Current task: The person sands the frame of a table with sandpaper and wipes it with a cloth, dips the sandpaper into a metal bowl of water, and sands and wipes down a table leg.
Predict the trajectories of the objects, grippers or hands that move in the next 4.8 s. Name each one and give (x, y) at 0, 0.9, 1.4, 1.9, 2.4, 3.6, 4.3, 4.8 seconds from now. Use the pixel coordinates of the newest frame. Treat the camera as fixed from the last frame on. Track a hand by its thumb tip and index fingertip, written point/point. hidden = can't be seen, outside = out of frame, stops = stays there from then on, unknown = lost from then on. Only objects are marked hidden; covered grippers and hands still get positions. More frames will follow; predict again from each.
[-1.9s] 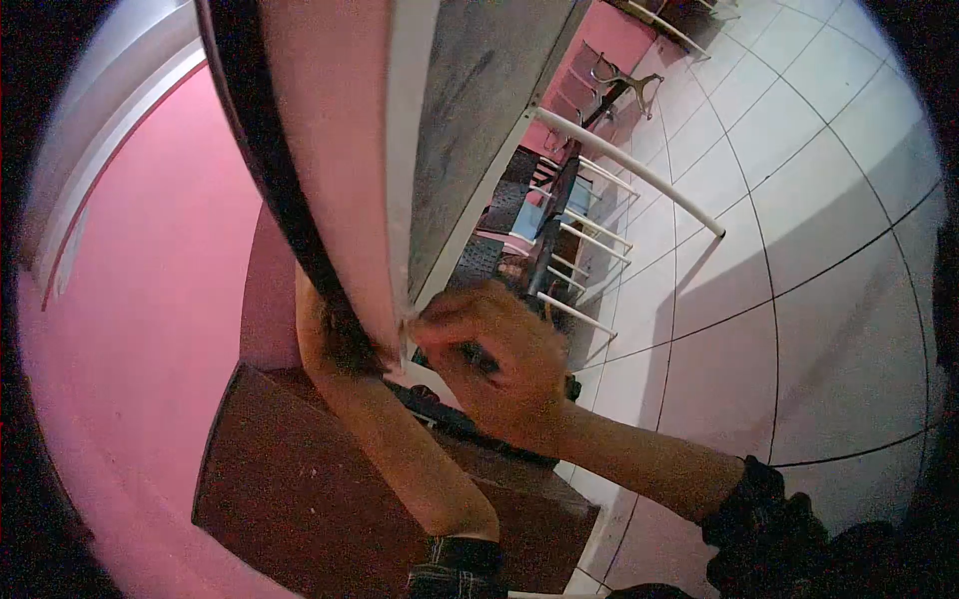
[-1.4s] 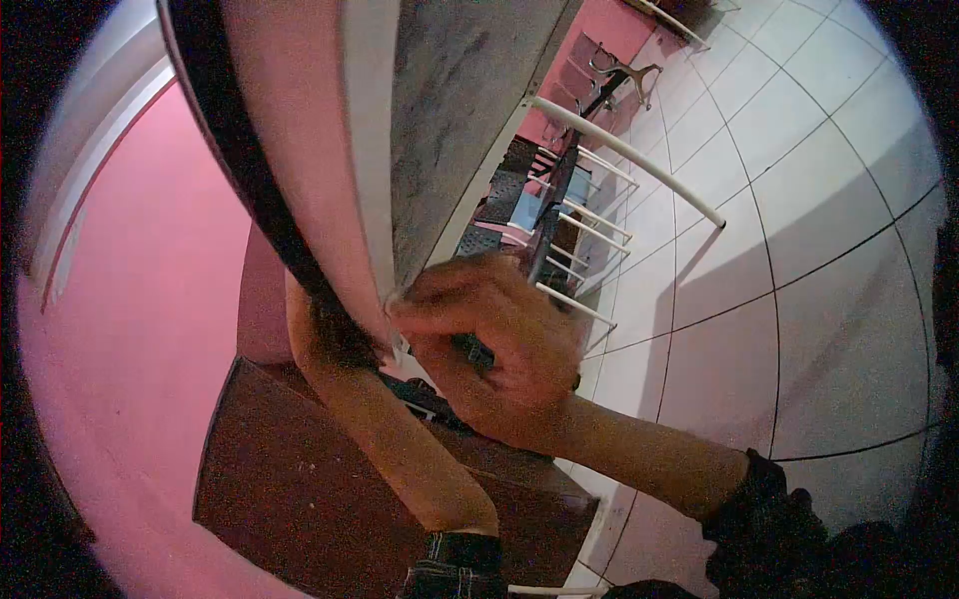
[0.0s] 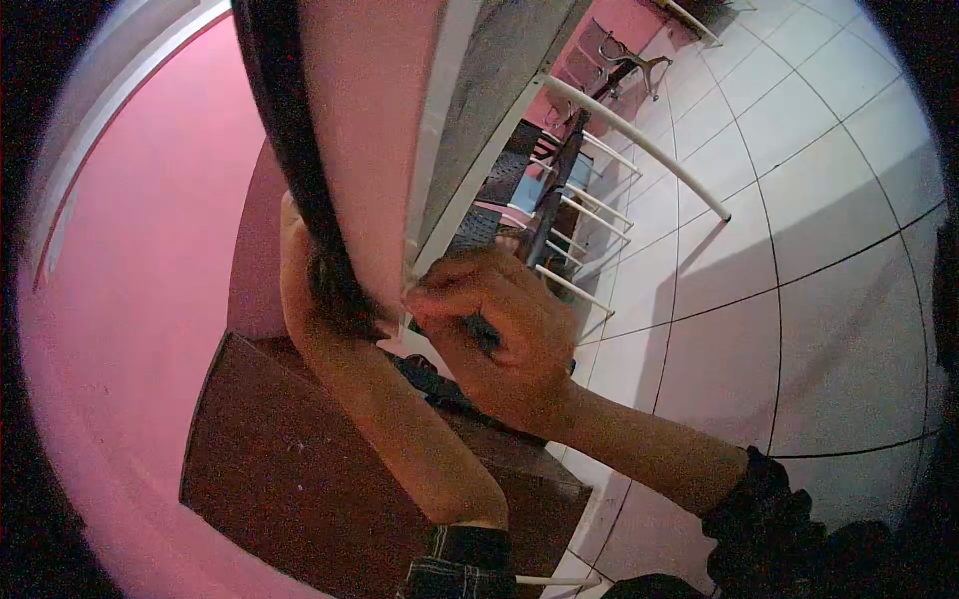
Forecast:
small piece of sandpaper: (409, 294) (409, 292) (408, 280) (409, 284) (400, 278) (410, 271) (402, 309) (411, 311)
right hand: (422, 309)/(426, 299) (428, 306)/(425, 296) (425, 300)/(427, 291) (430, 298)/(429, 285) (423, 305)/(423, 295) (429, 284)/(432, 274) (416, 319)/(416, 315) (422, 332)/(420, 323)

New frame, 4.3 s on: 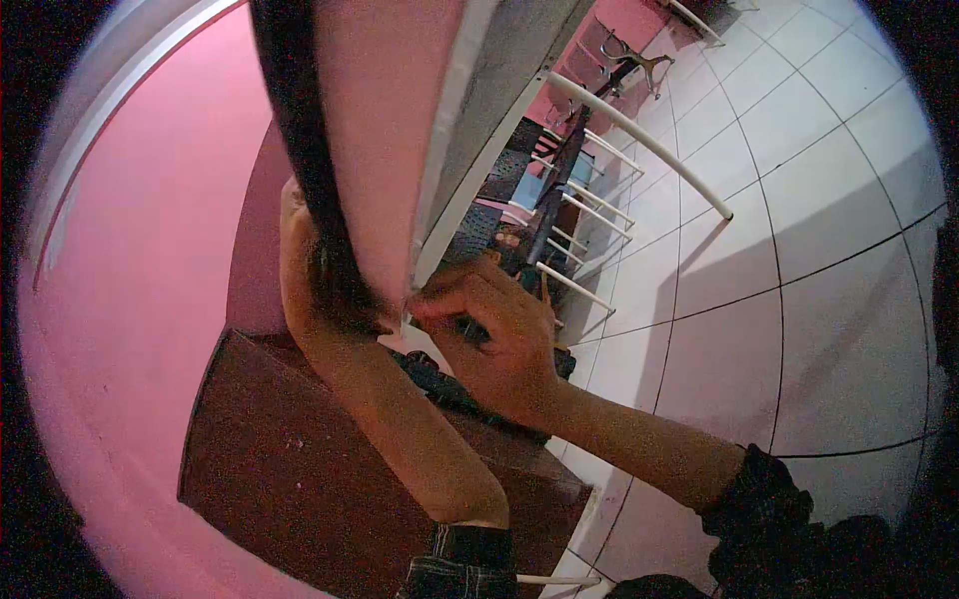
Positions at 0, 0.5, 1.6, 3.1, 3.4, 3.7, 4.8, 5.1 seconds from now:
small piece of sandpaper: (411, 301) (420, 303) (662, 300) (720, 327) (759, 292) (806, 249) outside hidden
brown cloth with yellow trim: hidden hidden (304, 318) (372, 373) (373, 337) (281, 78) hidden hidden
right hand: (425, 311)/(426, 307) (431, 325)/(430, 315) (668, 313)/(673, 292) (730, 329)/(730, 326) (766, 302)/(767, 299) (811, 259)/(815, 255) (807, 55)/(831, 16) unknown

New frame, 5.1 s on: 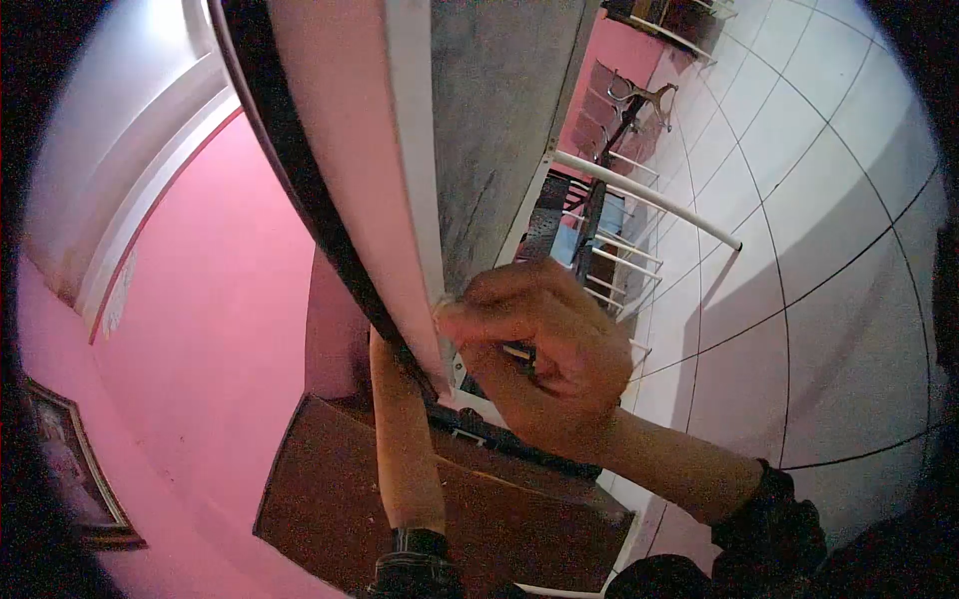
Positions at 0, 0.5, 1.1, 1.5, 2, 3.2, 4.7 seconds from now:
small piece of sandpaper: (442, 310) (447, 337) (447, 314) (449, 319) (444, 267) outside outside
right hand: (462, 332)/(458, 320) (460, 353)/(457, 344) (462, 338)/(459, 328) (461, 333)/(462, 325) (464, 293)/(474, 286) (469, 38)/outside outside

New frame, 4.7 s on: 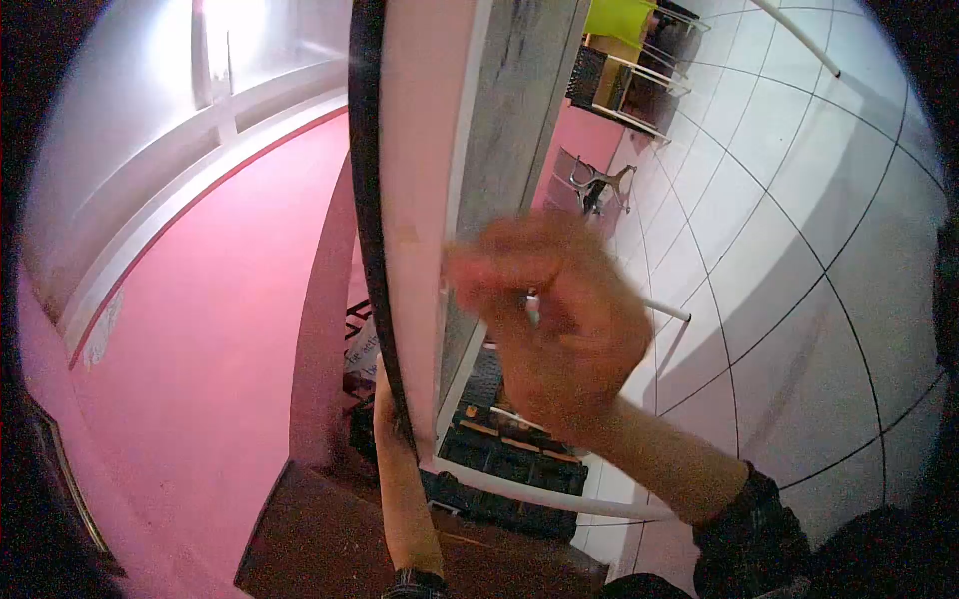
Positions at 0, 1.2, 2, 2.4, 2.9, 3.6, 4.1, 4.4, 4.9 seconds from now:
small piece of sandpaper: (451, 255) (473, 76) (459, 117) (433, 52) (858, 67) (859, 215) (863, 224) (829, 260) (789, 296)
brown cloth with yellow trim: hidden hidden hidden hidden (296, 348) outside (396, 286) (400, 373) (413, 431)
right hand: (462, 266)/(466, 260) (495, 115)/(498, 95) (469, 166)/(483, 149) (445, 91)/(456, 69) (887, 106)/(893, 98) (864, 223)/(872, 232) (864, 246)/(873, 235) (834, 279)/(840, 265) (781, 327)/(790, 298)

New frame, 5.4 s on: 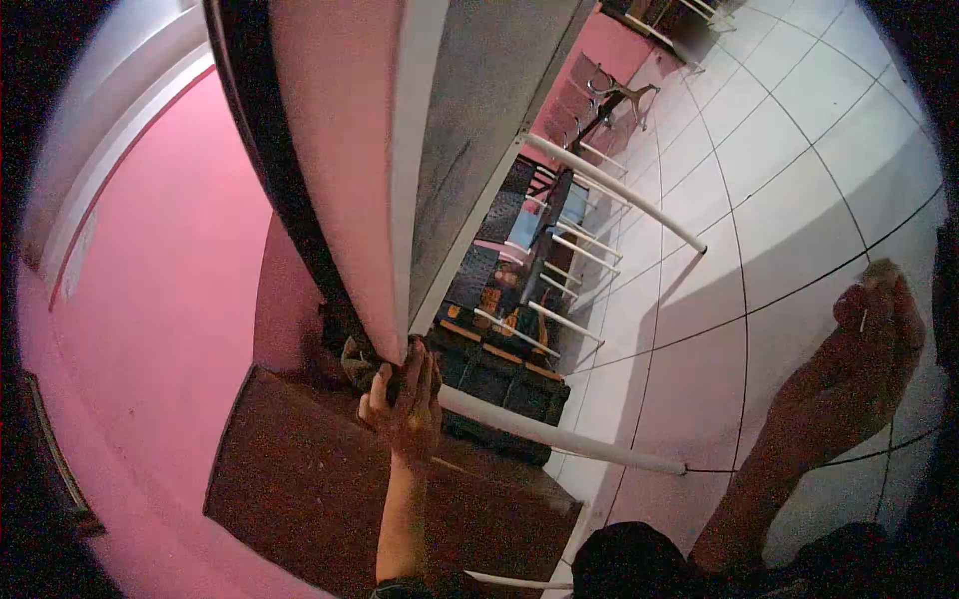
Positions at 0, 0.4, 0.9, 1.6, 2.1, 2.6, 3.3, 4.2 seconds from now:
small piece of sandpaper: (878, 274) (843, 275) (810, 273) (750, 258) hidden hidden hidden hidden
brown cloth with yellow trim: (382, 367) (388, 377) (405, 385) (635, 470) (728, 443) (821, 456) (817, 445) (818, 440)
left hand: (430, 372)/(423, 355) (428, 380)/(421, 369) (426, 391)/(421, 377) (639, 469)/(638, 446) (731, 426)/(735, 414) (828, 448)/(835, 433) (822, 436)/(829, 422) (825, 433)/(831, 420)
right hand: (864, 316)/(875, 277) (827, 312)/(835, 279) (810, 307)/(815, 268) (758, 272)/(753, 261) unknown

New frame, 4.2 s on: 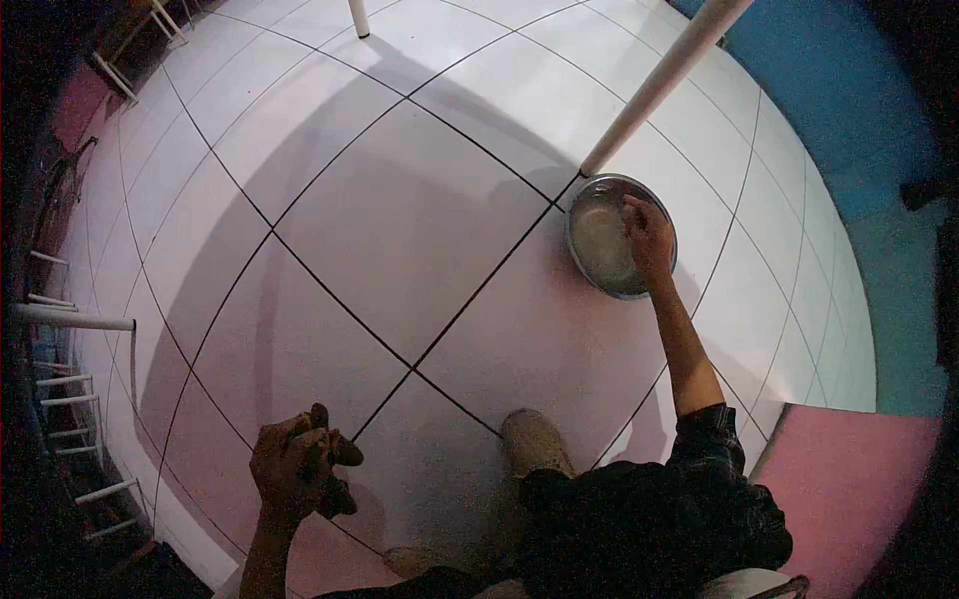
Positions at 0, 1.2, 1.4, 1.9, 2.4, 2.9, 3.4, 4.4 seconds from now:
small piece of sandpaper: (629, 211) (285, 301) (132, 528) hidden hidden hidden hidden hidden
brown cloth with yellow trim: (327, 460) (243, 567) hidden hidden hidden hidden hidden hidden
left hand: (327, 447)/(319, 435) (262, 570)/(241, 544) unknown
right hand: (627, 212)/(628, 204) (294, 330)/(284, 283) (121, 551)/(119, 523) unknown

